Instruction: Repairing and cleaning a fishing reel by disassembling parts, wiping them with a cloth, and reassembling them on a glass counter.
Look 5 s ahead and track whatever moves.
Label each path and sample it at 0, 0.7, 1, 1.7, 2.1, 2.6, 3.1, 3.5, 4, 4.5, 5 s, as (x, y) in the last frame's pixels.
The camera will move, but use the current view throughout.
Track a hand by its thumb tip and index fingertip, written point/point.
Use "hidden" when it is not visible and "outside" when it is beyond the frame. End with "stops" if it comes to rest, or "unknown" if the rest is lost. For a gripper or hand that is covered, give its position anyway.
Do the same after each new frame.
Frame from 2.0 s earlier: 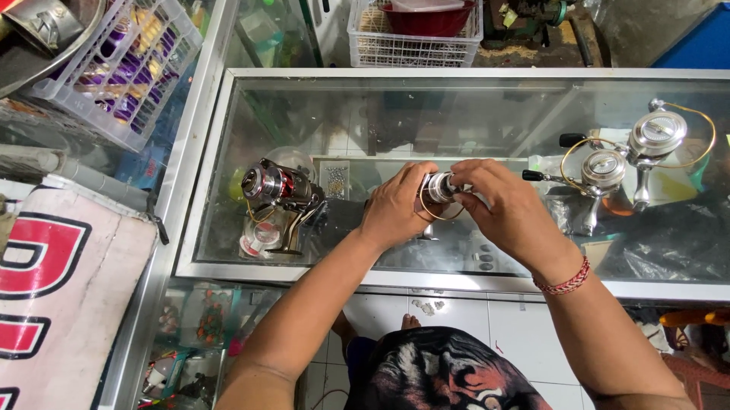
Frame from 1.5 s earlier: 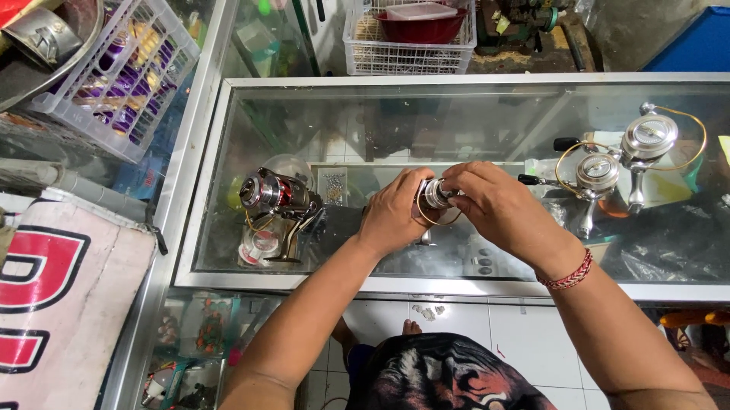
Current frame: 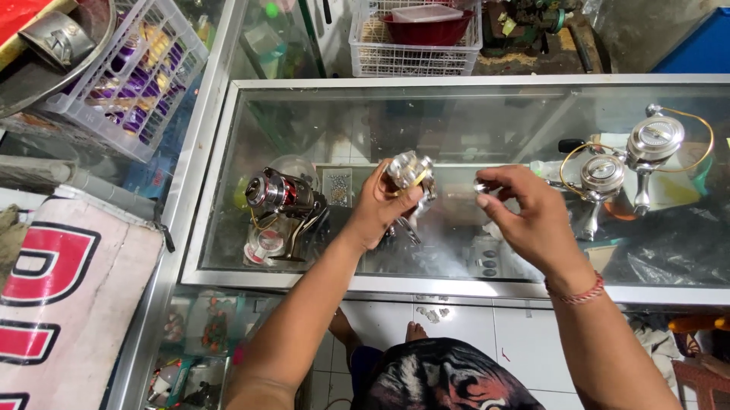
silver spinning reel with gold bail: (408, 182) (441, 216) (444, 217) (446, 221) (447, 221) (449, 221) (451, 219) (452, 217) (446, 214) (478, 205) (491, 204)
small silver drag knob: (481, 188) (459, 208) (463, 210) (466, 221) (466, 221) (471, 221) (472, 220) (472, 218) (452, 207) (481, 194) (494, 195)
left hand: (420, 188)/(411, 171) (453, 233)/(440, 195) (456, 235)/(442, 198) (431, 235)/(438, 203) (427, 232)/(438, 203) (429, 233)/(441, 204) (430, 233)/(444, 202) (430, 232)/(445, 198) (456, 229)/(434, 191) (458, 247)/(430, 190) (433, 235)/(436, 226)
right hand: (480, 200)/(483, 176) (459, 213)/(453, 201) (466, 220)/(460, 214) (467, 232)/(465, 225) (472, 232)/(469, 229) (467, 232)/(473, 227) (476, 229)/(474, 220) (480, 229)/(474, 219) (493, 227)/(490, 220) (472, 252)/(488, 284) (474, 248)/(494, 283)

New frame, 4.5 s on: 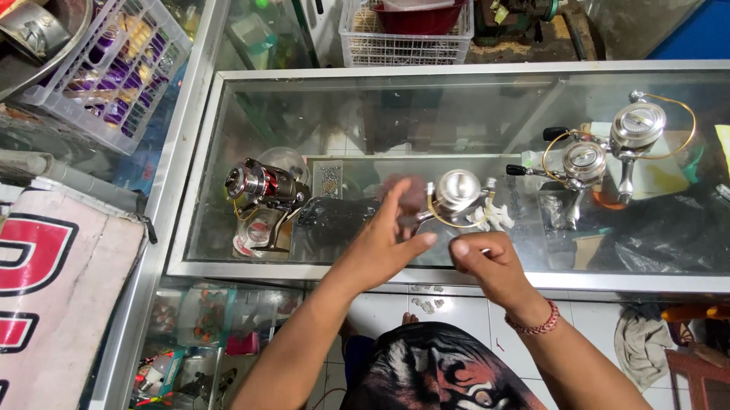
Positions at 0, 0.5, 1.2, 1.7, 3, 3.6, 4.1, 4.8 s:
silver spinning reel with gold bail: (457, 197) (469, 196) (488, 188) (485, 196) (491, 195) (492, 205) (464, 217) (431, 226)
small silver drag knob: (460, 186) (473, 187) (495, 179) (490, 189) (496, 187) (498, 197) (466, 210) (437, 220)
left hand: (434, 239)/(409, 182) (409, 227)/(413, 218) (432, 242)/(432, 233) (407, 223)/(409, 222) (426, 228)/(423, 217) (407, 213)/(402, 205) (454, 269)/(433, 186) (442, 242)/(438, 200)
right hand: (450, 244)/(467, 275) (454, 240)/(473, 274) (472, 235)/(491, 271) (470, 250)/(496, 283) (477, 255)/(501, 284) (476, 280)/(519, 290) (454, 284)/(500, 295) (470, 246)/(468, 230)

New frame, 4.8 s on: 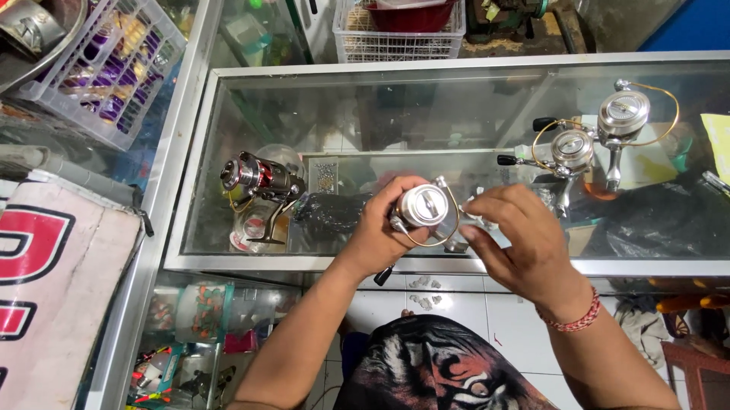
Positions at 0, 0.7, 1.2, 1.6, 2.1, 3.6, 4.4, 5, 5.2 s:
silver spinning reel with gold bail: (423, 211) (419, 217) (425, 214) (420, 207) (421, 217) (492, 191) (480, 177) (476, 185) (479, 189)
small silver drag knob: (429, 205) (438, 215) (445, 211) (431, 203) (426, 211) (500, 184) (486, 169) (480, 178) (483, 183)
left hand: (434, 226)/(430, 186) (422, 234)/(424, 194) (424, 234)/(426, 194) (422, 225)/(424, 186) (434, 234)/(440, 191) (409, 236)/(403, 245) (365, 181)/(365, 187) (391, 202)/(389, 191) (407, 222)/(408, 216)
right hand: (460, 228)/(458, 212) (443, 243)/(428, 207) (440, 232)/(432, 195) (483, 212)/(476, 188) (431, 285)/(433, 289) (465, 249)/(493, 276) (460, 229)/(488, 259) (453, 238)/(480, 269) (453, 241)/(479, 273)

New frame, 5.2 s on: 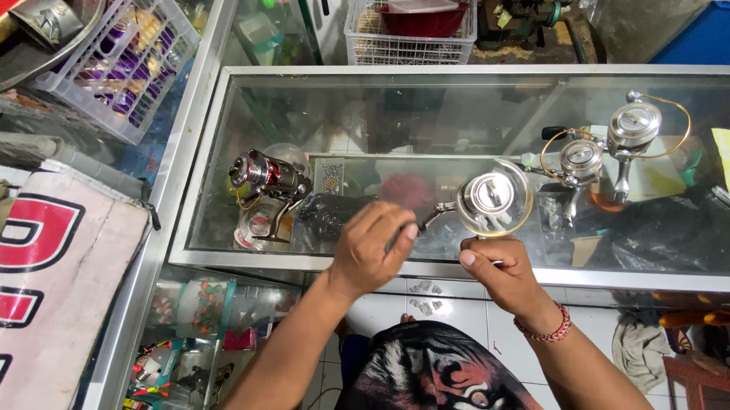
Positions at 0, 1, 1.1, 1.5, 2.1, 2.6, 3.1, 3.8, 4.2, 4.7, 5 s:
silver spinning reel with gold bail: (489, 198) (457, 217) (460, 217) (467, 217) (461, 217) (464, 217) (448, 225) (406, 213) (400, 214) (411, 220) (408, 218)
small silver drag knob: (493, 192) (455, 221) (456, 220) (465, 217) (458, 221) (461, 218) (450, 228) (411, 212) (413, 219) (421, 227) (422, 225)
left hand: (416, 229)/(417, 223) (439, 226)/(451, 219) (448, 223)/(448, 220) (427, 203)/(421, 219) (440, 223)/(463, 219) (467, 226)/(438, 240) (464, 268)/(456, 184) (430, 236)/(407, 194) (413, 222)/(402, 186) (436, 238)/(425, 206) (434, 236)/(418, 205)
right hand: (460, 249)/(486, 283) (442, 267)/(471, 291) (443, 266)/(472, 289) (448, 265)/(478, 292) (442, 265)/(472, 288) (446, 270)/(476, 292) (440, 276)/(478, 296) (453, 261)/(459, 239) (424, 232)/(440, 224) (442, 246)/(429, 232) (426, 243)/(442, 221)

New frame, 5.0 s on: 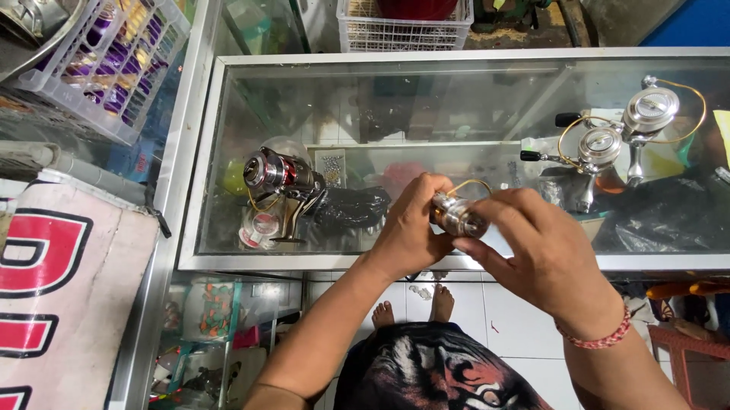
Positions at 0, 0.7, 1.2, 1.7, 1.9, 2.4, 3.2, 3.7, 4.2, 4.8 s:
silver spinning reel with gold bail: (453, 215) (436, 205) (418, 204) (457, 170) (457, 165) (494, 127) (503, 132) stops
small silver drag knob: (473, 223) (442, 207) (418, 202) (466, 163) (470, 156) (496, 119) (504, 124) stops
dark metallic and red spinning reel: (283, 180) (283, 180) (283, 180) (283, 180) (283, 180) (283, 180) (346, 181) (401, 179) stops
small crumpled white cloth: (507, 201) (507, 201) (507, 201) (507, 201) (507, 201) (506, 196) (506, 186) (497, 217) (494, 218) (490, 201)
left hand: (464, 229)/(448, 199) (446, 227)/(432, 186) (439, 241)/(436, 186) (410, 203)/(407, 205) (412, 201)/(414, 198) (283, 189)/(260, 166) (363, 201)/(339, 157) (399, 203)/(395, 164) (369, 182)/(376, 160) (381, 171)/(382, 156)
right hand: (463, 238)/(480, 215) (477, 233)/(482, 206) (442, 268)/(420, 261) (452, 236)/(442, 236) (451, 228)/(445, 229) (482, 181)/(474, 178) (498, 189)/(495, 169) (509, 220)/(508, 213) (500, 239)/(514, 213) (423, 250)/(420, 224)

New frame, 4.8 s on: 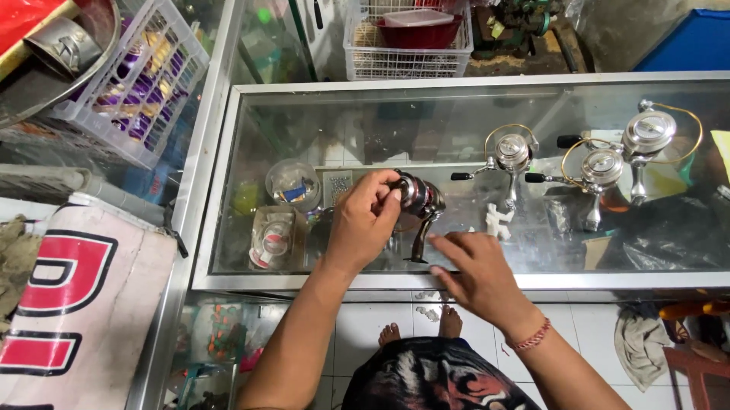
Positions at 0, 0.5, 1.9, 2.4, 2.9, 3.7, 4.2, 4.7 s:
silver spinning reel with gold bail: (511, 154) (511, 154) (511, 154) (523, 148) (540, 147) stops
small silver drag knob: (512, 147) (512, 147) (512, 147) (524, 140) (541, 139) stops
dark metallic and red spinning reel: (415, 199) (440, 199) (443, 200) stops
left hand: (395, 193)/(396, 178) (414, 194)/(431, 194) (449, 217)/(441, 181) (446, 215)/(441, 181) (424, 202)/(431, 187) (432, 210)/(438, 205) (430, 200)/(436, 194) (432, 205)/(437, 198)
right hand: (435, 269)/(432, 244) (447, 263)/(446, 259) (471, 254)/(465, 230) (506, 200)/(505, 189) (465, 258)/(468, 226) (454, 260)/(447, 252) stops

